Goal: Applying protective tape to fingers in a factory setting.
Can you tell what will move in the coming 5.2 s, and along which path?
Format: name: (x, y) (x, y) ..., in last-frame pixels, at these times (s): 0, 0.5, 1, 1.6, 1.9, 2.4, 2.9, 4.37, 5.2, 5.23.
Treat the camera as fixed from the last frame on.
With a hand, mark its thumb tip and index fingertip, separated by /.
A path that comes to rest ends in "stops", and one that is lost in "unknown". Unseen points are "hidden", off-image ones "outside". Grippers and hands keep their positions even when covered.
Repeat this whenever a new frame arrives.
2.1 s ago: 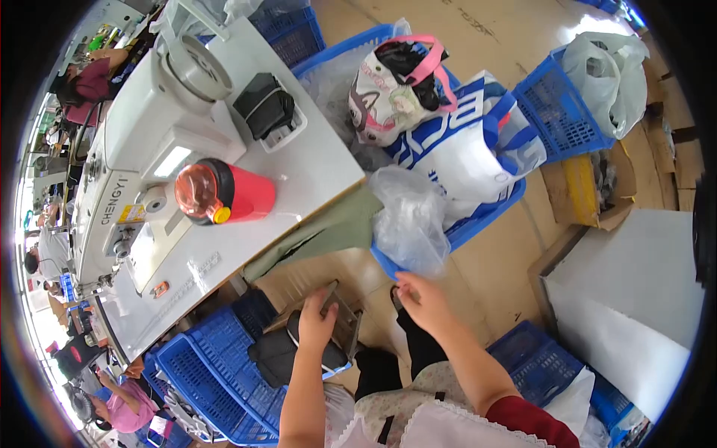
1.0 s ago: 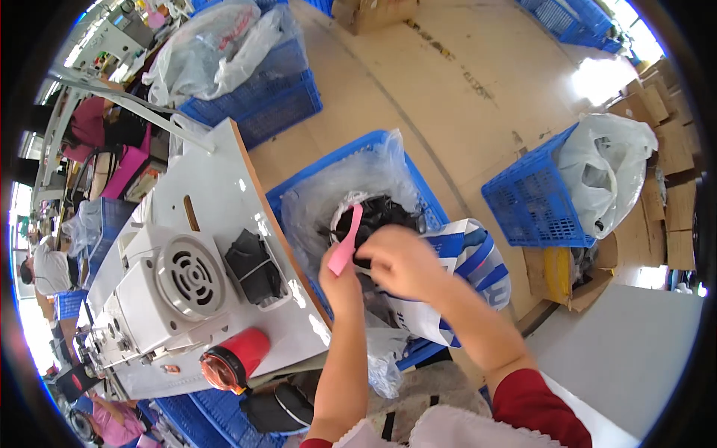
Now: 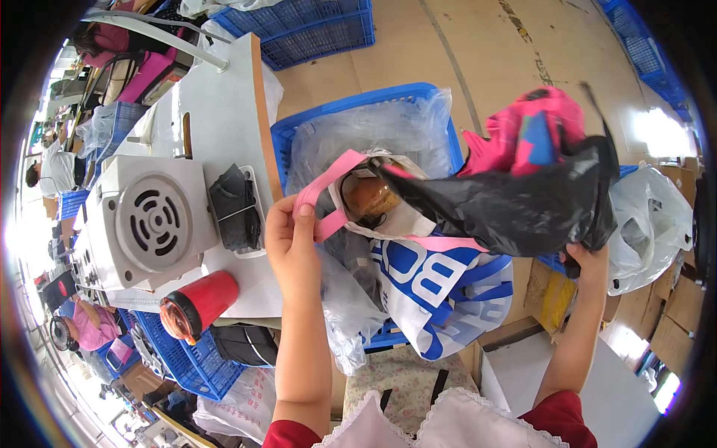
patterned tote bag with pink handles: (378, 202) (386, 198) (356, 202) stops
black and pink folding umbrella: (521, 188) (505, 211) (489, 201) (478, 194) (481, 197) (481, 209) (463, 217) (410, 221) (401, 227) (400, 226)
roll of beige finger tape: hidden hidden hidden hidden hidden (340, 268) (333, 261) (286, 213) (346, 253) (347, 256)
small clear plastic wrapper: hidden hidden hidden hidden hidden (338, 273) (338, 265) (292, 216) (353, 257) (354, 259)
left hand: (304, 205)/(306, 201) (318, 228)/(318, 201) (364, 246)/(361, 237) (343, 226)/(335, 211) (349, 217)/(347, 196) (349, 289)/(343, 252) (321, 272)/(329, 242) (266, 232)/(292, 188) (326, 272)/(353, 227) (326, 273)/(353, 229)
right hand: (567, 247)/(574, 218) (546, 267)/(555, 242) (525, 262)/(537, 240) (507, 258)/(517, 238) (511, 257)/(522, 234) (508, 267)/(519, 245) (495, 271)/(514, 238) (475, 275)/(471, 242) (396, 271)/(390, 256) (394, 267)/(389, 253)

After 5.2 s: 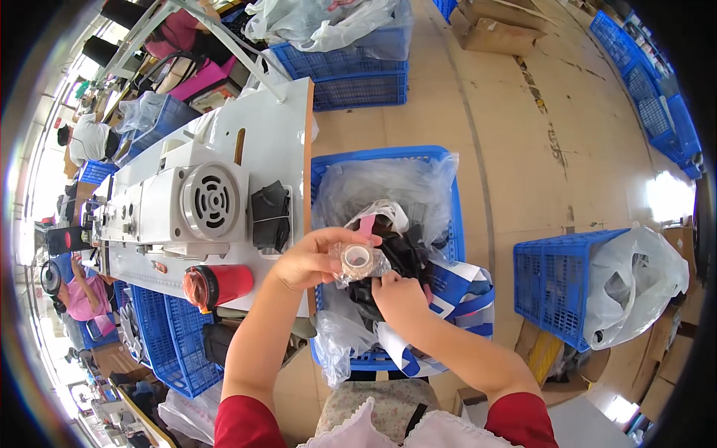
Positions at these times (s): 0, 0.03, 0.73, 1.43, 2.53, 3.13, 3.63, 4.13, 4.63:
roll of beige finger tape: (356, 260) (356, 262) (297, 342) outside hidden hidden (133, 312) (138, 330) (136, 322)
small clear plastic wrapper: (361, 263) (361, 265) (297, 339) outside hidden hidden (132, 311) (137, 328) (135, 321)
left hand: (339, 269)/(364, 243) (338, 270)/(364, 244) (293, 362)/(281, 327) (159, 447)/(156, 440) (174, 408)/(175, 408) (132, 334)/(133, 336) (132, 304)/(134, 306) (137, 321)/(138, 322) (134, 348)/(133, 349)
right hand: (391, 297)/(388, 283) (390, 293)/(387, 281) (309, 345)/(305, 317) (156, 447)/(159, 446) (168, 413)/(167, 410) (122, 336)/(122, 333) (125, 302)/(127, 301) (130, 322)/(130, 320) (127, 309)/(128, 308)

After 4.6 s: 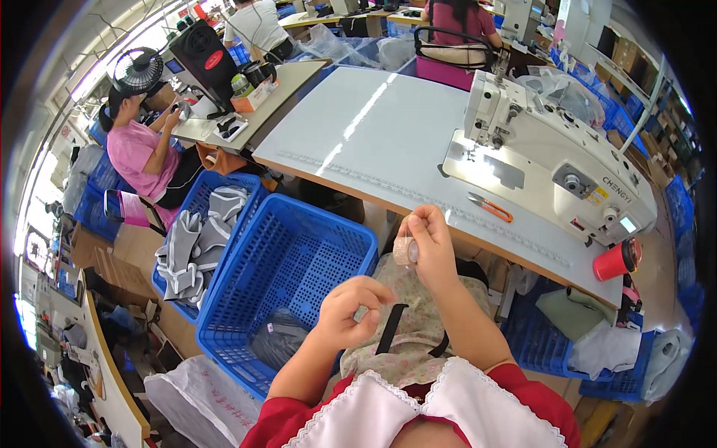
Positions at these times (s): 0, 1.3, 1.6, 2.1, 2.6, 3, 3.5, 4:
roll of beige finger tape: (406, 252) (329, 259) (320, 240) (301, 225) (263, 227) (274, 237) (282, 207) (314, 209)
small clear plastic wrapper: (406, 249) (328, 256) (320, 239) (302, 224) (322, 207) hidden hidden hidden
left hand: (376, 297)/(373, 300) (324, 266)/(325, 261) (326, 244)/(326, 247) (295, 227)/(304, 226) (256, 232)/(266, 229) (267, 238)/(276, 237) (280, 213)/(278, 206) (314, 219)/(314, 198)
right hand: (411, 219)/(409, 219) (323, 238)/(325, 237) (314, 226)/(316, 226) (303, 209)/(306, 208) (331, 204)/(336, 210) (330, 203)/(335, 203) (302, 213)/(303, 195) (318, 218)/(320, 194)

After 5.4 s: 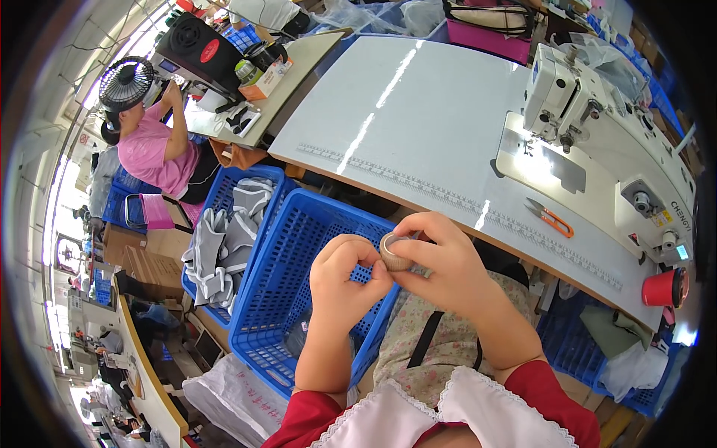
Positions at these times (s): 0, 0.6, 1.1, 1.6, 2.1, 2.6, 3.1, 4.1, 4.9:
roll of beige finger tape: (397, 251) (394, 263) (388, 251) (389, 252) (379, 257) (379, 255) (386, 254) (396, 254) (393, 260)
left hand: (373, 264)/(370, 261) (372, 270)/(369, 267) (381, 259)/(372, 234) (368, 256)/(379, 229) (356, 256)/(381, 233) (357, 258)/(371, 233) (362, 262)/(359, 242) (377, 268)/(374, 264) (374, 272)/(369, 272)
right hand: (397, 270)/(399, 252) (393, 285)/(397, 251) (385, 269)/(385, 234) (398, 264)/(395, 237) (391, 280)/(389, 243) (385, 273)/(384, 243) (392, 272)/(393, 241) (399, 268)/(396, 254) (397, 275)/(393, 252)

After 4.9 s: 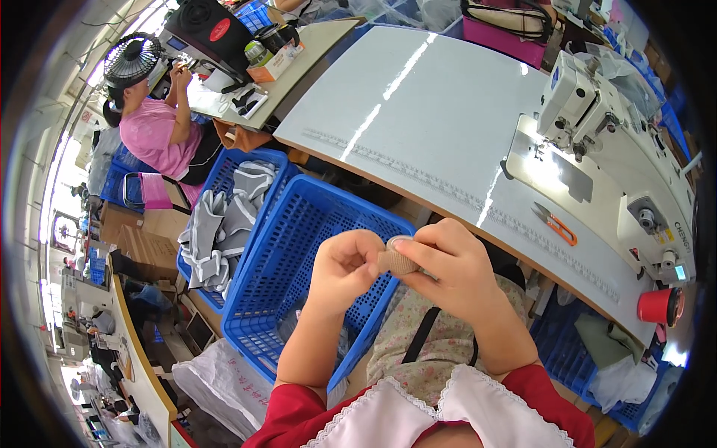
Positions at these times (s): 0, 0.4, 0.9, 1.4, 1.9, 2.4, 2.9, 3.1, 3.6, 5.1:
roll of beige finger tape: (401, 255) (412, 261) (424, 258) (424, 228) (426, 231) (426, 232) (428, 232) (429, 230) (424, 229) (408, 241)
left hand: (380, 266)/(374, 266) (373, 265)/(369, 262) (385, 275)/(381, 272) (389, 249)/(381, 214) (397, 240)/(396, 202) (399, 242)/(397, 204) (401, 235)/(396, 199) (400, 233)/(394, 199) (403, 236)/(395, 202) (357, 231)/(392, 216)
right hand: (404, 270)/(402, 247) (400, 277)/(406, 247) (401, 272)/(407, 265) (420, 226)/(421, 227) (400, 229)/(408, 228) (399, 230)/(409, 231) (399, 229)/(410, 231) (401, 225)/(411, 229) (398, 222)/(408, 226) (393, 254)/(404, 228)

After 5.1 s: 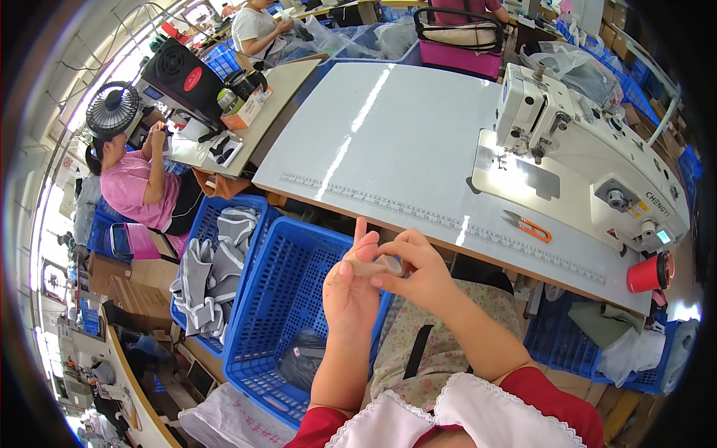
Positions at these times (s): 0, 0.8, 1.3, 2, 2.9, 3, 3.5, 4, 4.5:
roll of beige finger tape: (388, 267) (394, 250) (395, 258) (406, 253) (402, 298) (408, 304) (414, 318) (407, 310) (408, 284)
left hand: (339, 264)/(369, 246) (392, 303)/(405, 296) (399, 303)/(408, 294) (408, 302)/(409, 293) (392, 286)/(415, 281) (391, 284)/(416, 279) (388, 284)/(423, 274) (384, 271)/(415, 269) (373, 263)/(405, 247)
right hand: (375, 281)/(382, 255) (403, 264)/(390, 238) (398, 293)/(391, 248) (407, 293)/(409, 241) (406, 306)/(401, 301) (405, 312)/(399, 307) (409, 333)/(408, 323) (411, 316)/(402, 318) (404, 299)/(401, 281)

